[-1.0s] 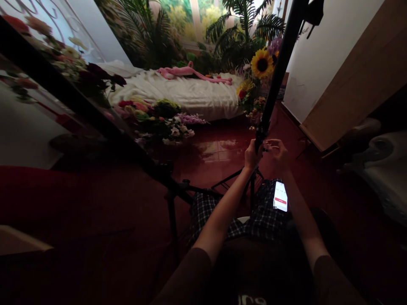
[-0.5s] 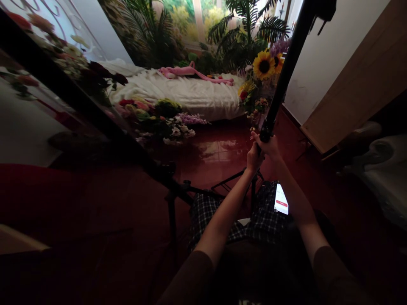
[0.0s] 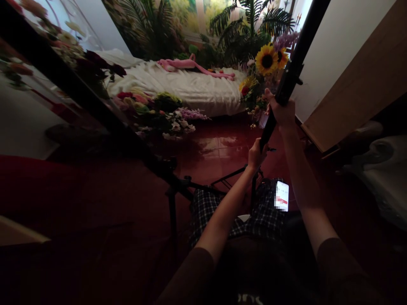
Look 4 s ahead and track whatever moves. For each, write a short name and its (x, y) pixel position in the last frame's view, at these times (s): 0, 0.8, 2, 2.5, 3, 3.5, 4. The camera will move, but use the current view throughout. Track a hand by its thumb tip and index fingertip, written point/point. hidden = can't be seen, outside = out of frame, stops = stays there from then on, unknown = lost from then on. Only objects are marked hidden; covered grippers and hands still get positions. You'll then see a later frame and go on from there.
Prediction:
black tripod light stand: (276, 110) (277, 112) (278, 113) (278, 114) (261, 144) stops
black tripod light stand: (132, 144) (132, 144) (132, 144) (132, 144) (132, 144) (107, 125) (95, 129)
left hand: (267, 144)/(264, 141) (266, 144)/(263, 142) (266, 144)/(263, 142) (267, 145)/(264, 141) (165, 179)/(171, 180) (153, 149)/(155, 151) (151, 154)/(155, 154)
right hand: (265, 86)/(266, 105) (271, 167)/(270, 153) (270, 153)/(275, 137) (273, 146)/(272, 142) (277, 149)/(276, 156) (227, 160)/(231, 171) (169, 159)/(170, 168)

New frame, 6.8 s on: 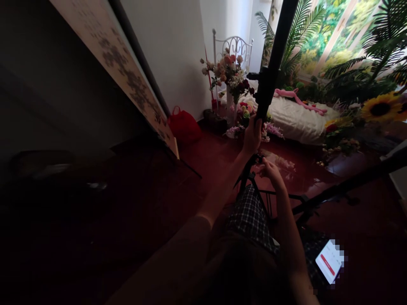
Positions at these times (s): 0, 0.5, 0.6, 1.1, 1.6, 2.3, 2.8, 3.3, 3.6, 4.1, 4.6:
black tripod light stand: (350, 185) (350, 185) (350, 185) (385, 164) (391, 162) (386, 162) stops
black tripod light stand: (259, 124) (257, 130) (258, 136) stops
left hand: (262, 118)/(265, 117) (265, 173)/(257, 160) (277, 185)/(271, 170) (354, 187)/(347, 182) (350, 186)/(345, 182) (352, 187)/(346, 181) (349, 187)/(343, 182) (351, 187)/(344, 183) (348, 189)/(343, 180) (343, 189)/(341, 182) (347, 188)/(343, 185)
right hand: (261, 157)/(259, 165) (329, 192)/(324, 192) (335, 196)/(329, 196) (344, 201)/(337, 202) (361, 200)/(360, 200) (348, 193)/(353, 203) (353, 198)/(362, 192) (391, 140)/(395, 134) (359, 159)/(383, 156) (347, 170)/(357, 167) (349, 185)/(361, 179)

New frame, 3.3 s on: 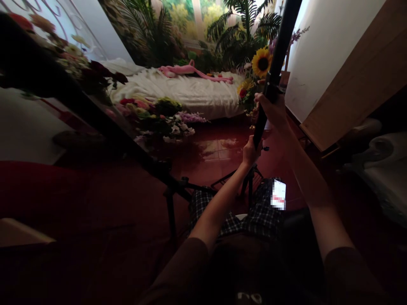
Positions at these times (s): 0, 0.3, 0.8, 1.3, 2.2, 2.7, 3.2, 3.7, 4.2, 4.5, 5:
black tripod light stand: (265, 112) (264, 109) (265, 109) (264, 110) (263, 113) (263, 111) (263, 112) (224, 150) stops
black tripod light stand: (129, 146) (129, 146) (129, 146) (129, 146) (129, 146) (129, 146) (129, 146) (129, 146) (122, 131) (118, 123) (118, 120)
left hand: (261, 140)/(257, 138) (261, 141)/(256, 137) (259, 143)/(256, 139) (260, 142)/(257, 140) (261, 141)/(257, 140) (262, 142)/(256, 141) (262, 142)/(257, 140) (192, 157)/(192, 156) unknown
right hand: (256, 88)/(260, 81) (250, 115)/(263, 104) (249, 128)/(254, 122) (255, 141)/(261, 130) (263, 155)/(266, 142) (266, 147)/(265, 134) (261, 157)/(266, 162) (262, 178)/(262, 181) (226, 189)/(225, 189) (175, 175)/(172, 187) (164, 162)/(158, 161)

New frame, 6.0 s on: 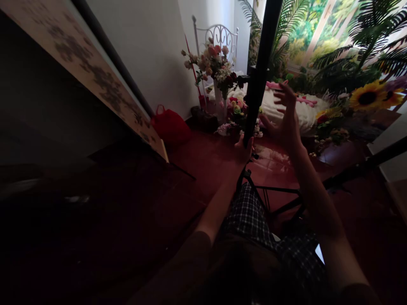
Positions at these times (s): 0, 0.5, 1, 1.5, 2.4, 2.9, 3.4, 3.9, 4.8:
black tripod light stand: (343, 176) (343, 176) (343, 176) (343, 176) (343, 176) (343, 176) (343, 176) (343, 176) (390, 159)
black tripod light stand: (251, 119) (251, 118) (251, 120) (249, 122) (249, 121) (249, 122) (250, 121) (246, 124) (245, 133)
left hand: (252, 136)/(251, 140) (254, 140)/(251, 140) (251, 144)/(251, 146) (252, 141)/(252, 147) (251, 141)/(252, 148) (252, 142)/(251, 148) (252, 141)/(250, 143) (255, 163)/(242, 155) (344, 179)/(338, 172)
right hand: (257, 118)/(271, 86) (243, 108)/(251, 93) (241, 135)/(247, 121) (256, 169)/(252, 159) (258, 161)/(254, 154) (253, 155)/(255, 159) (291, 178)/(287, 177) (335, 192)/(331, 193) (357, 190)/(336, 191)

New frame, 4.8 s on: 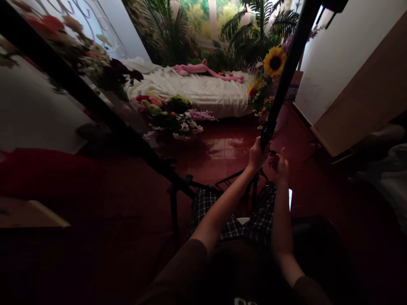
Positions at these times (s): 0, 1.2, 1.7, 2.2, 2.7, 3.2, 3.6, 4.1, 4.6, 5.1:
black tripod light stand: (273, 114) (276, 109) (278, 106) (278, 108) (276, 112) (275, 112) (274, 113) (274, 113) (271, 120) (261, 145)
black tripod light stand: (135, 142) (135, 142) (135, 142) (135, 142) (135, 142) (135, 142) (135, 142) (135, 142) (135, 142) (123, 129)
left hand: (270, 143)/(265, 139) (268, 143)/(266, 139) (271, 144)/(265, 139) (269, 144)/(266, 141) (268, 144)/(265, 142) (268, 144)/(265, 142) (269, 144)/(265, 142) (269, 144)/(265, 142) (234, 161)/(236, 163) (152, 153)/(150, 152)
right hand: (280, 148)/(269, 156) (258, 145)/(263, 136) (257, 116)/(262, 119) (267, 111)/(273, 101) (273, 153)/(273, 146) (271, 148)/(270, 149) (275, 153)/(271, 150) (278, 146)/(272, 156) (278, 146)/(272, 156) (244, 158)/(246, 167)

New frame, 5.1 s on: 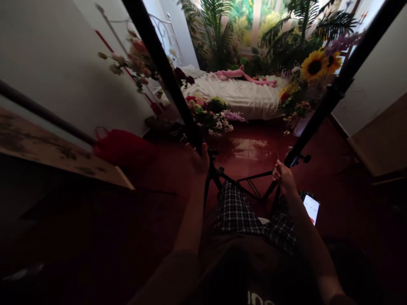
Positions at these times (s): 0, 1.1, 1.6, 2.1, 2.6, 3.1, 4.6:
black tripod light stand: (189, 121) (192, 119) (193, 118) (195, 115) (188, 118) (193, 118) (192, 117)
right hand: (277, 158)/(277, 167) (208, 153)/(212, 159) (196, 153)/(198, 134) (185, 136)/(189, 118) (166, 99)/(173, 79) (209, 148)/(213, 146) (277, 158)/(273, 161)

